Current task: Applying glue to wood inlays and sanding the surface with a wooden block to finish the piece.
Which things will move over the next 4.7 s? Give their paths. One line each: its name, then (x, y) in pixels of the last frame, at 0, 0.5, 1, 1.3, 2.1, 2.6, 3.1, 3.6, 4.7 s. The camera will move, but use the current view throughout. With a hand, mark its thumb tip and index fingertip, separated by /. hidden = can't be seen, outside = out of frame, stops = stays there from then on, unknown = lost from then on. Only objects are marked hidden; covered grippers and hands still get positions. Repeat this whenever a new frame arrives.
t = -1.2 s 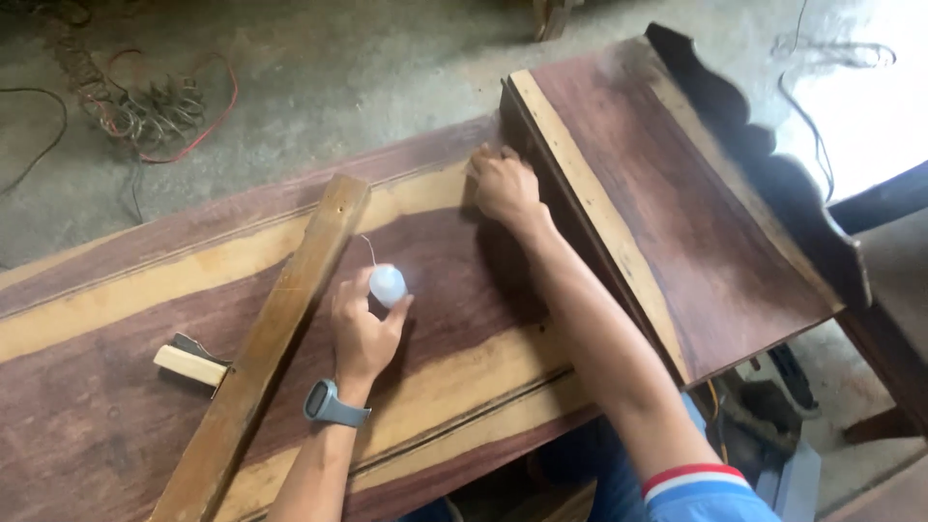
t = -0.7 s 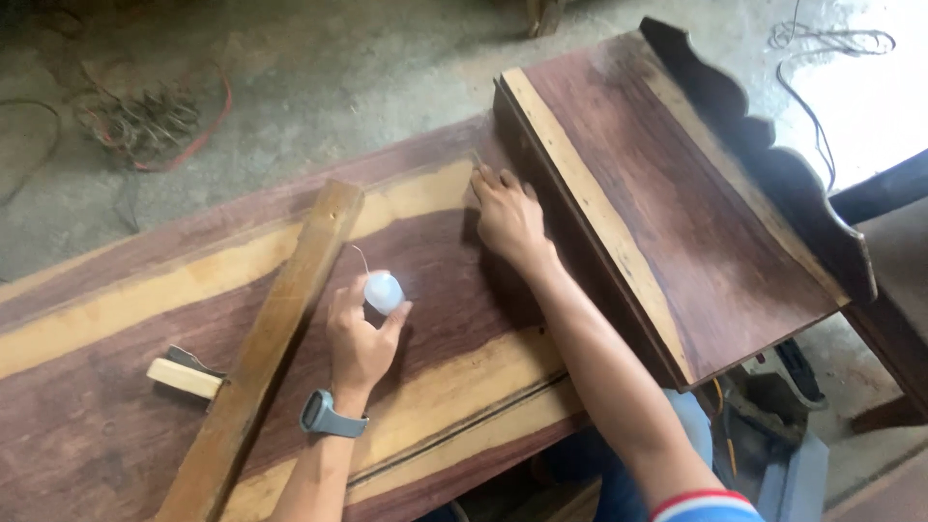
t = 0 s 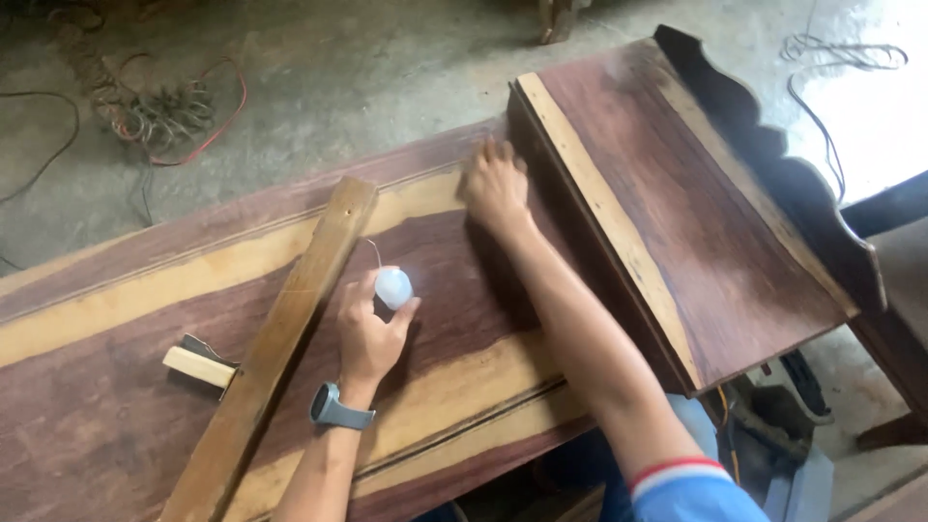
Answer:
small piece of sandpaper: (468, 178) (466, 184) (458, 149) (452, 165) (460, 169) (471, 129) (454, 152) (458, 162) (461, 200)
right hand: (469, 177)/(480, 142) (467, 200)/(484, 161) (457, 160)/(477, 142) (452, 165)/(477, 145) (466, 181)/(477, 151) (470, 145)/(481, 139) (445, 152)/(469, 161) (459, 168)/(472, 170) (456, 209)/(487, 173)

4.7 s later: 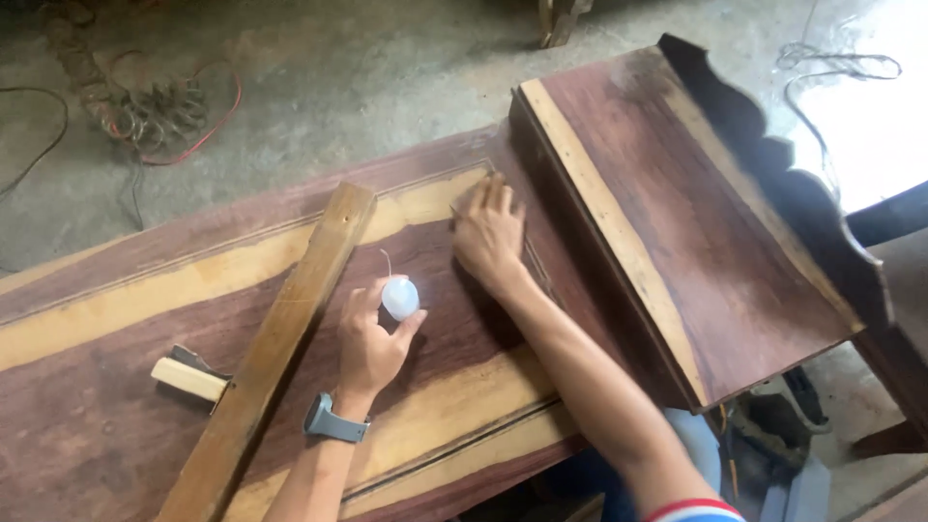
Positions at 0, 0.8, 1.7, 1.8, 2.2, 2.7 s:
small piece of sandpaper: (463, 207) (475, 203) (463, 152) (463, 162) (466, 183) (447, 205)
left hand: (425, 315)/(400, 280) (424, 314)/(397, 278) (420, 314)/(395, 280) (420, 312)/(394, 277) (419, 307)/(387, 267) (423, 335)/(423, 315)
right hand: (458, 217)/(490, 180) (468, 223)/(487, 181) (460, 163)/(485, 138) (456, 179)/(483, 149) (462, 191)/(480, 156) (469, 238)/(433, 207)

